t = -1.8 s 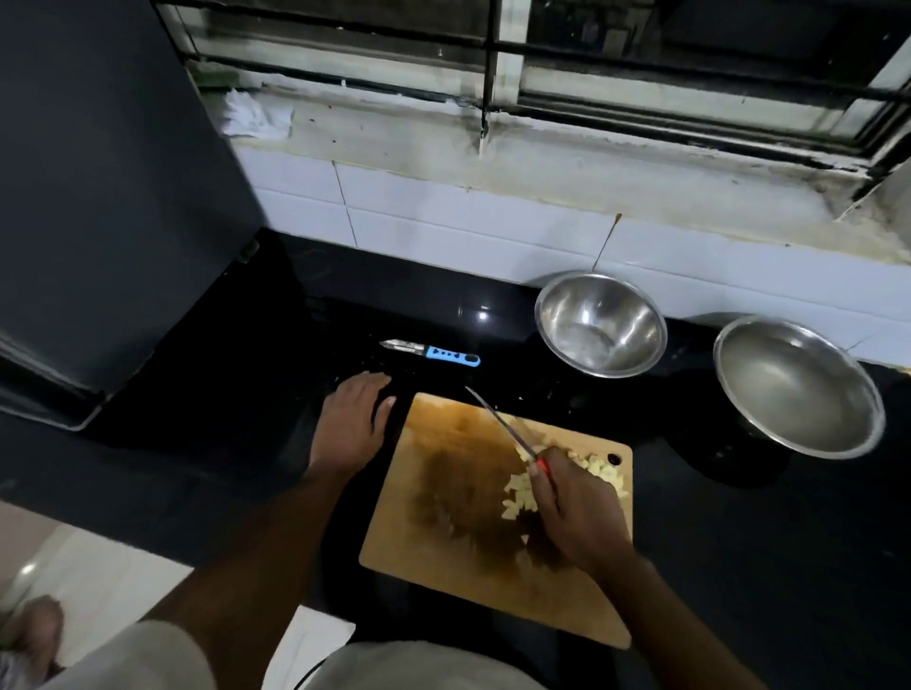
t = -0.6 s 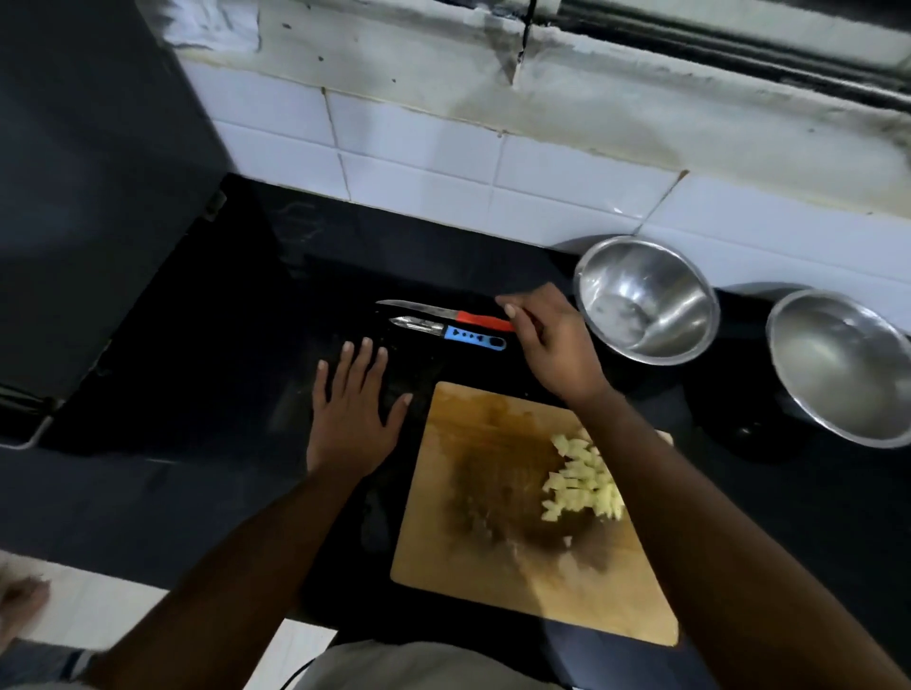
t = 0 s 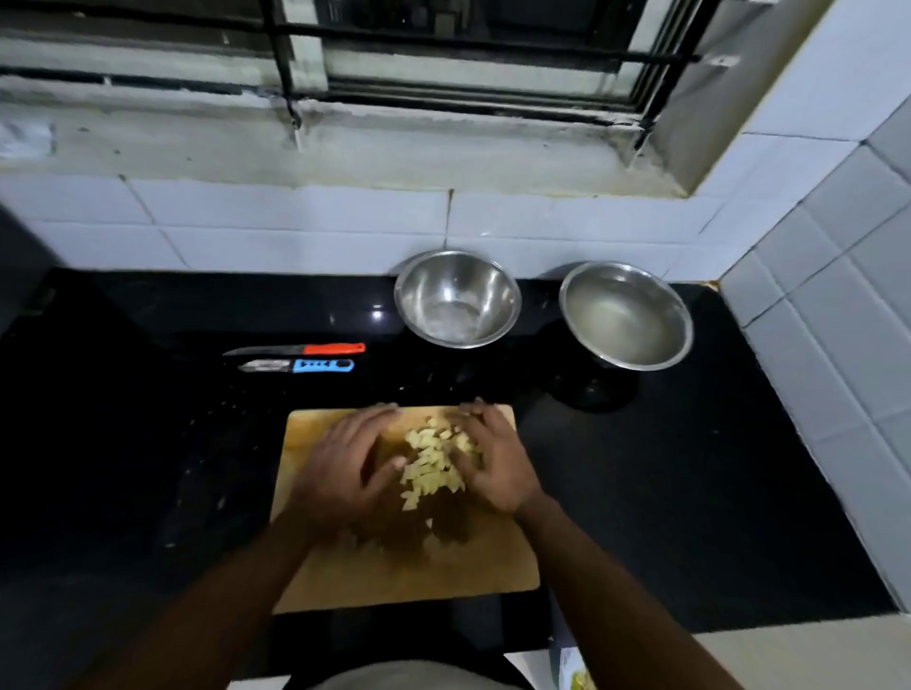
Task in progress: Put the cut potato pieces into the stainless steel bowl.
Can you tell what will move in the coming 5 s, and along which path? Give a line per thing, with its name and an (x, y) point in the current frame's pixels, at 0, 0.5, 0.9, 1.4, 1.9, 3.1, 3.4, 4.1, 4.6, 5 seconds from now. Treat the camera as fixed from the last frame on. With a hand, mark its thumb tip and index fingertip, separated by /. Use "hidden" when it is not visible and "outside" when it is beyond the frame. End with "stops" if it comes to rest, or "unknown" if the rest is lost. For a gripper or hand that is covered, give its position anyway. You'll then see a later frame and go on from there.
bunch of chopped potato pieces: (433, 460) (448, 452) (448, 468) (445, 474) (453, 475) (462, 296) (458, 479) (443, 491) stops
left hand: (400, 453)/(396, 408) (436, 444)/(435, 426) (431, 443)/(425, 447) (428, 445)/(423, 458) (402, 415)/(421, 446) (438, 263)/(444, 263) (438, 431)/(429, 399) (438, 497)/(434, 468) (451, 498)/(430, 469) (443, 498)/(431, 474)
right hand: (445, 444)/(446, 415) (452, 443)/(449, 431) (450, 439)/(450, 443) (443, 434)/(453, 451) (448, 406)/(461, 438) (466, 258)/(462, 270) (482, 408)/(473, 403) (438, 511)/(431, 443) (437, 495)/(448, 466) (439, 484)/(450, 478)

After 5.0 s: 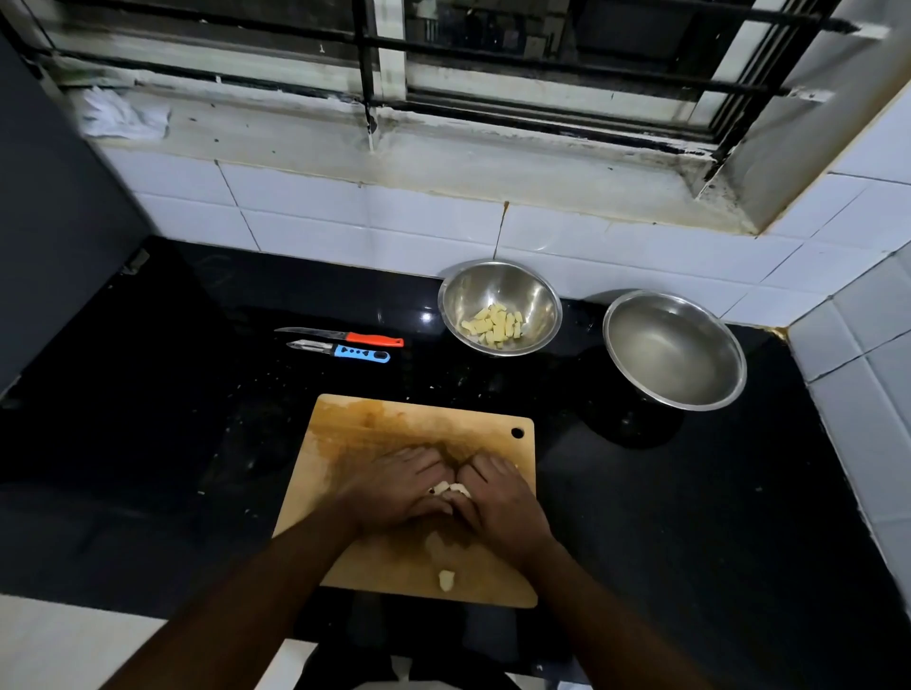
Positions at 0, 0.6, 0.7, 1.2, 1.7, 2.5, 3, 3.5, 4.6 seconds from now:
bunch of chopped potato pieces: (450, 489) (456, 477) (455, 474) (458, 391) (497, 311) (490, 322) stops
left hand: (453, 501)/(445, 476) (449, 489)/(443, 468) (449, 475)/(441, 462) (423, 362)/(439, 368) (497, 260)/(491, 270) (433, 329)/(438, 336) (465, 583)/(448, 491) (443, 511)/(443, 489) (446, 505)/(437, 501)
right hand: (451, 486)/(463, 483) (445, 471)/(460, 483) (449, 455)/(465, 478) (476, 359)/(479, 378) (513, 271)/(506, 283) (526, 350)/(521, 353) (451, 507)/(448, 473) (459, 493)/(458, 487) (463, 477)/(480, 489)

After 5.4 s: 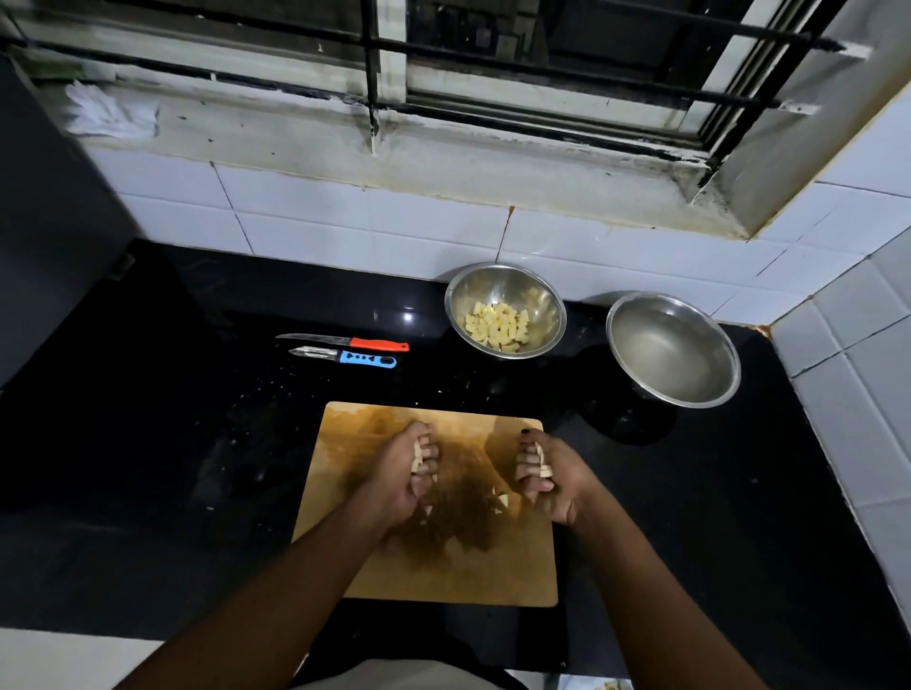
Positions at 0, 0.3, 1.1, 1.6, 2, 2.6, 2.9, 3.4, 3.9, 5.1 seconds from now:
left hand: (428, 429)/(427, 440) (455, 338)/(452, 349) (511, 267)/(505, 280) (470, 339)/(483, 328) (443, 505)/(444, 466) (431, 498)/(436, 500) (439, 494)/(439, 498) (450, 493)/(455, 493) (451, 491)/(456, 484) (507, 297)/(514, 292)
right hand: (518, 440)/(536, 449) (522, 362)/(531, 367) (520, 291)/(524, 287) (516, 313)/(505, 296) (478, 487)/(472, 466) (503, 494)/(494, 503) (500, 498)/(496, 488) (498, 484)/(495, 477) (499, 488)/(495, 491) (527, 302)/(529, 301)

